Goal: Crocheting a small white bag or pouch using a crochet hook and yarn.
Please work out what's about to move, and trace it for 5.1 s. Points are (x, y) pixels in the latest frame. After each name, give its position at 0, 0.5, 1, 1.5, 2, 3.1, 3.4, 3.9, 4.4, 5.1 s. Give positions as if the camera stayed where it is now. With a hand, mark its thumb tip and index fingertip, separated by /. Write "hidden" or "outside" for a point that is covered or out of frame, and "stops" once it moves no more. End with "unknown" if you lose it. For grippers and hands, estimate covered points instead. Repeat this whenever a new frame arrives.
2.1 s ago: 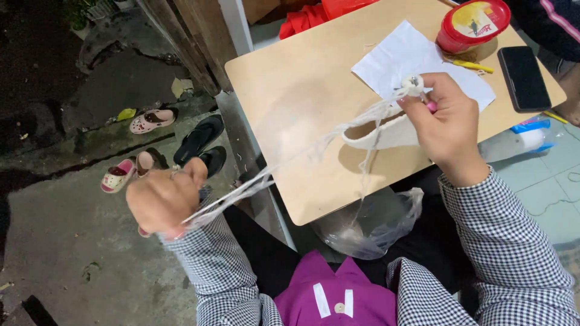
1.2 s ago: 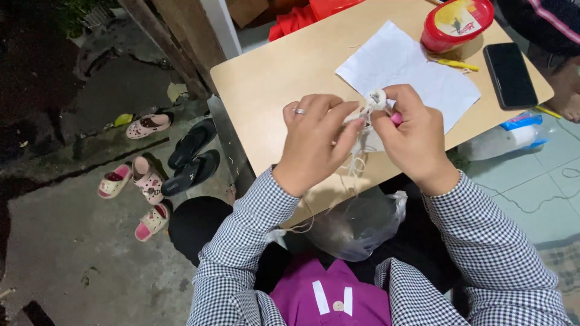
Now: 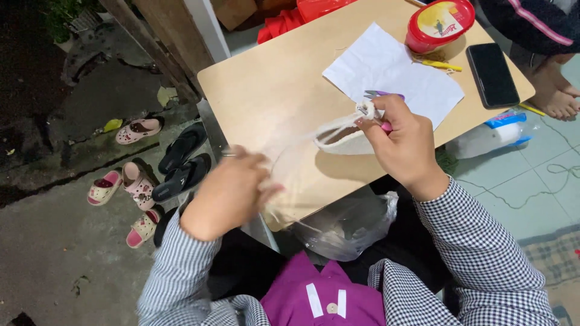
white crocheted pouch: (352, 141) (336, 142) (346, 149) (345, 148) (354, 144) (359, 138) (361, 140) (365, 138) (383, 127) (369, 136)
pink-handled crochet hook: (385, 126) (374, 135) (369, 137) (373, 136) (386, 123) (397, 107) (393, 110) (407, 106) (444, 82) (419, 105)
white yarn strand: (290, 149) (319, 190) (335, 139) (330, 138) (226, 193) (307, 161) (333, 131) (278, 178) (235, 195) (292, 171)
left hand: (283, 189)/(269, 187) (285, 181)/(288, 178) (335, 136)/(331, 132) (321, 138)/(317, 139) (136, 263)/(136, 252) (277, 164)/(284, 155) (324, 138)/(321, 137) (191, 241)/(204, 252) unknown
right hand: (369, 119)/(367, 113) (360, 127)/(356, 120) (356, 130)/(353, 122) (356, 128)/(354, 122) (363, 118)/(370, 111) (374, 104)/(379, 98) (376, 107)/(377, 101) (383, 99)/(389, 97) (416, 78)/(423, 80) (388, 100)/(398, 96)

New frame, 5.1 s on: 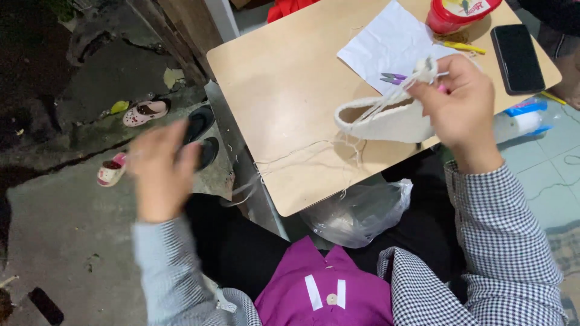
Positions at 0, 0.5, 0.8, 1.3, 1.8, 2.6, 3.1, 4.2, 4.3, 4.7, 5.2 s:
white crocheted pouch: (385, 121) (386, 135) (373, 158) (344, 188) (319, 202) (300, 206) (328, 189) (333, 187) (332, 184) (321, 195) (305, 204)
pink-handled crochet hook: (441, 88) (412, 106) (405, 130) (370, 145) (366, 138) (364, 146) (361, 142) (357, 148) (359, 152) (365, 140) (362, 142)
white yarn strand: (304, 156) (367, 116) (349, 114) (328, 123) (328, 117) (327, 126) (320, 123) (315, 134) (315, 138) (308, 123) (306, 126)
left hand: (197, 148)/(184, 126) (364, 131)/(360, 104) (347, 135)/(358, 116) (348, 157)/(356, 130) (343, 146)/(357, 130) (344, 153)/(350, 146) (346, 148)/(334, 116) (342, 150)/(291, 97) (342, 149)/(291, 102) (338, 148)/(282, 80) (334, 158)/(295, 81)
right hand: (408, 83)/(419, 78) (389, 104)/(393, 95) (379, 135)/(383, 113) (362, 153)/(351, 129) (364, 149)/(351, 128) (365, 153)/(350, 129) (368, 144)/(356, 124) (361, 147)/(350, 120) (360, 148)/(350, 124) (363, 142)/(366, 133) (369, 144)/(363, 143)

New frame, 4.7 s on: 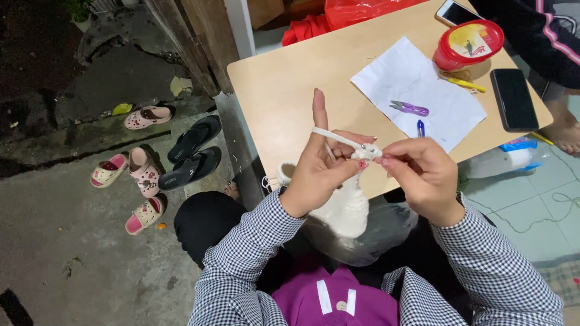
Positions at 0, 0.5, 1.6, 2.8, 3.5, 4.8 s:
white crocheted pouch: (343, 206) (328, 214) (310, 219) (351, 202) (354, 198) (331, 197)
pink-handled crochet hook: (388, 158) (389, 159) (387, 168) (386, 154) (390, 155) (368, 151)
white yarn strand: (335, 137) (335, 139) (338, 146) (347, 143) (347, 149) (334, 139)
left hand: (363, 162)/(316, 95) (359, 172)/(327, 97) (352, 173)/(342, 104) (377, 169)/(375, 135) (365, 171)/(360, 120) (347, 165)/(351, 125)
right hand: (385, 160)/(390, 151) (395, 161)/(390, 160) (404, 172)/(393, 170) (387, 158)/(381, 149) (369, 159)/(372, 149) (362, 156)/(356, 135)

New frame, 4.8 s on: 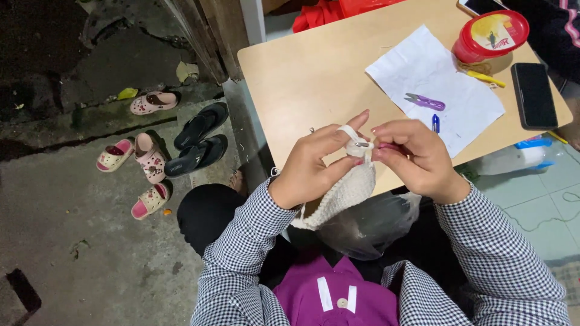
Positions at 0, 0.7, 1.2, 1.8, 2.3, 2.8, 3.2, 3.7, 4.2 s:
white crocheted pouch: (344, 192) (329, 208) (334, 198) (338, 206) (351, 208) (357, 210) (358, 210) (340, 210) (340, 211)
pink-handled crochet hook: (384, 146) (375, 142) (370, 154) (399, 151) (397, 155) (388, 149) stops
white yarn strand: (350, 132) (339, 144) (334, 138) (338, 141) (345, 144) (346, 140) (347, 145) (334, 132) (332, 131)
left hand: (362, 159)/(370, 118) (357, 157)/(361, 122) (350, 156)/(354, 133) (358, 149)/(356, 124) (360, 142)/(359, 112) (366, 145)/(353, 107) (368, 150)/(354, 111) (361, 154)/(352, 150) (353, 156)/(333, 92)
right hand: (377, 150)/(374, 129) (377, 150)/(367, 139) (380, 150)/(358, 152) (403, 142)/(363, 144) (400, 150)/(365, 138) (407, 157)/(376, 143) (382, 158)/(378, 145) (383, 155)/(383, 146) (392, 154)/(382, 146)

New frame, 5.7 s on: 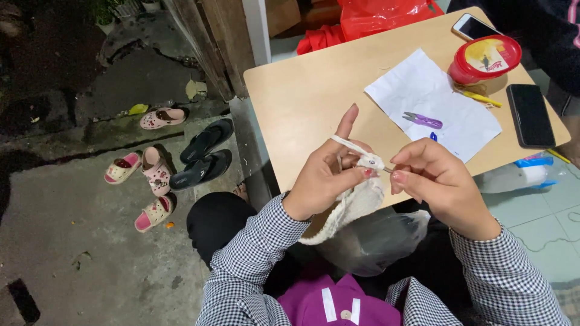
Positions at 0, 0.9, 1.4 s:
white crocheted pouch: (352, 203) (348, 211) (344, 213)
pink-handled crochet hook: (393, 173) (406, 172) (403, 175)
white yarn strand: (349, 145) (358, 153) (358, 154)
left hand: (369, 171)/(365, 129) (368, 185)/(371, 122) (361, 181)/(373, 134)
right hand: (396, 176)/(394, 165) (413, 170)/(407, 171) (404, 171)/(411, 178)

